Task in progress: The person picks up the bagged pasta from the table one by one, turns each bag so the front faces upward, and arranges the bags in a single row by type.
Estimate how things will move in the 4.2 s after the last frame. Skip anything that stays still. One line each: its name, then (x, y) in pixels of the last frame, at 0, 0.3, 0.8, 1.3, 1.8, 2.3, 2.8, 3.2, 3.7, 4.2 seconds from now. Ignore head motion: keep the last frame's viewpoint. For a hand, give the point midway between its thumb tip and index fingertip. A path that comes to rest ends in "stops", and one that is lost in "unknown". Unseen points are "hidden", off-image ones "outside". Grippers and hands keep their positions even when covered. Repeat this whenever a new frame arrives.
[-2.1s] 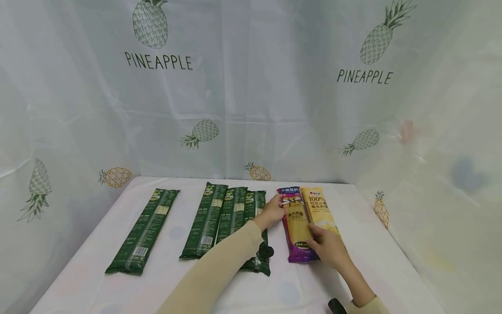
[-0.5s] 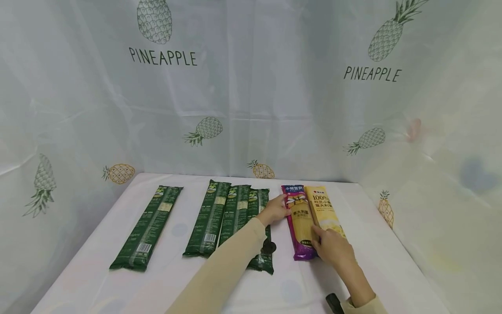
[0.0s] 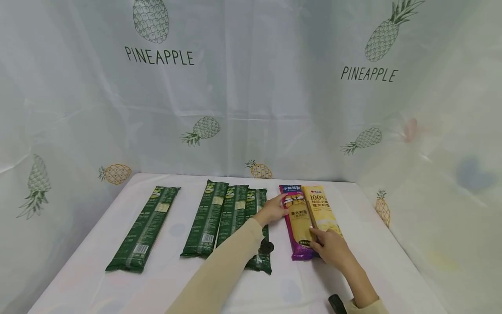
green pasta bag with red label: (260, 230) (260, 230) (260, 230) (260, 230) (260, 230) (260, 230) (256, 228) (259, 226) (262, 225) (259, 219)
left hand: (290, 203) (290, 204) (287, 205) (272, 205) (257, 204) (251, 200) (253, 201) (256, 201) (257, 198) (252, 186)
right hand: (313, 240) (313, 241) (313, 241) (316, 244) (283, 239) (265, 242) (262, 242) (266, 240) (269, 239) (268, 233)

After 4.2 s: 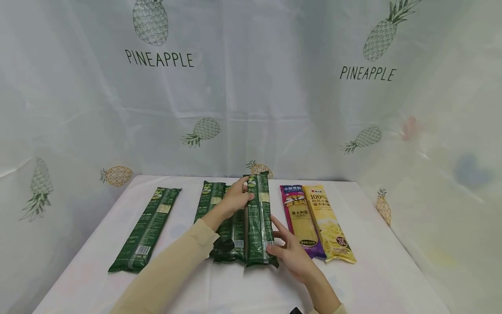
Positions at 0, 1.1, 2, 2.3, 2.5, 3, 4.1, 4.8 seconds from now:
left hand: (252, 186) (254, 185) (264, 187) (260, 188) (260, 187) stops

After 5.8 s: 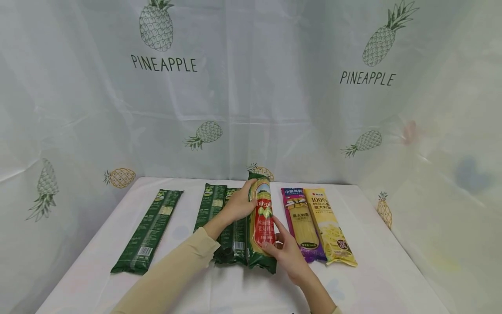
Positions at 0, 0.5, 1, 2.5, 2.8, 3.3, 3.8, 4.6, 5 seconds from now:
green pasta bag with red label: (262, 222) (263, 222) (263, 220) (266, 222) (270, 221) (276, 220) stops
left hand: (258, 190) (258, 189) (254, 187) (257, 195) (260, 196) (267, 199) stops
right hand: (268, 231) (269, 231) (269, 230) (277, 237) (281, 236) (288, 233) (287, 235) (287, 237) (288, 241)

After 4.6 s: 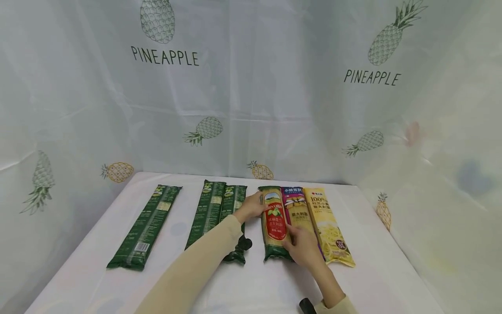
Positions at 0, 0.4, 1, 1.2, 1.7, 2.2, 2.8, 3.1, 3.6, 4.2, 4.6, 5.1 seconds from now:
green pasta bag with red label: (231, 208) (231, 208) (231, 208) (231, 208) (231, 208) (231, 208) (231, 208) (231, 208) (233, 221) (235, 219) (237, 219) (238, 209)
left hand: (267, 200) (267, 201) (266, 203) (266, 203) (266, 202) (261, 200) (231, 193) (228, 195) (229, 196) (236, 195) (236, 194) (235, 182)
right hand: (286, 236) (287, 240) (287, 241) (287, 242) (286, 242) (278, 237) (245, 239) (240, 238) (238, 241) (241, 239) (242, 239) (251, 227)

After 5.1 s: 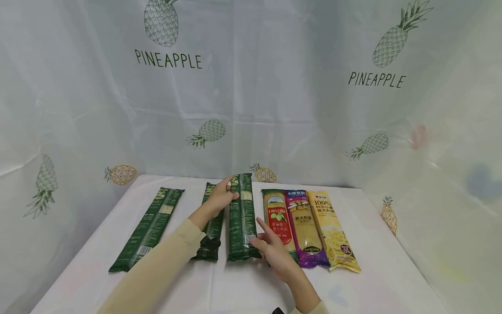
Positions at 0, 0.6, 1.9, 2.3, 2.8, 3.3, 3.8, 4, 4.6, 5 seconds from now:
green pasta bag with red label: (242, 217) (245, 217) (250, 223) stops
left hand: (238, 185) (244, 183) (254, 185) (250, 185) (246, 183) (245, 185) (248, 180) (251, 183) (251, 185) (246, 184)

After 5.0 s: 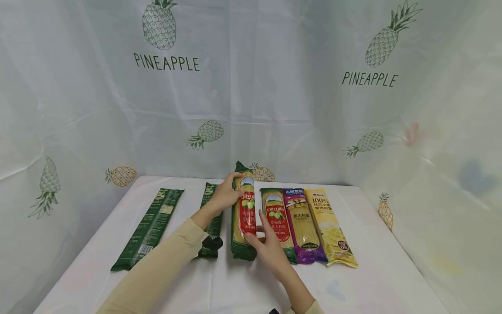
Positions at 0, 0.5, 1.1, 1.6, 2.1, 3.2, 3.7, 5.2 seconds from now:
green pasta bag with red label: (245, 211) (245, 213) (246, 212) (246, 212) (243, 214) (245, 216) (249, 219) (251, 224)
left hand: (244, 183) (243, 184) (242, 182) (243, 181) (240, 181) (240, 186) (242, 192) (245, 201)
right hand: (252, 225) (251, 227) (251, 227) (250, 228) (250, 229) (253, 229) (255, 233) (256, 239)

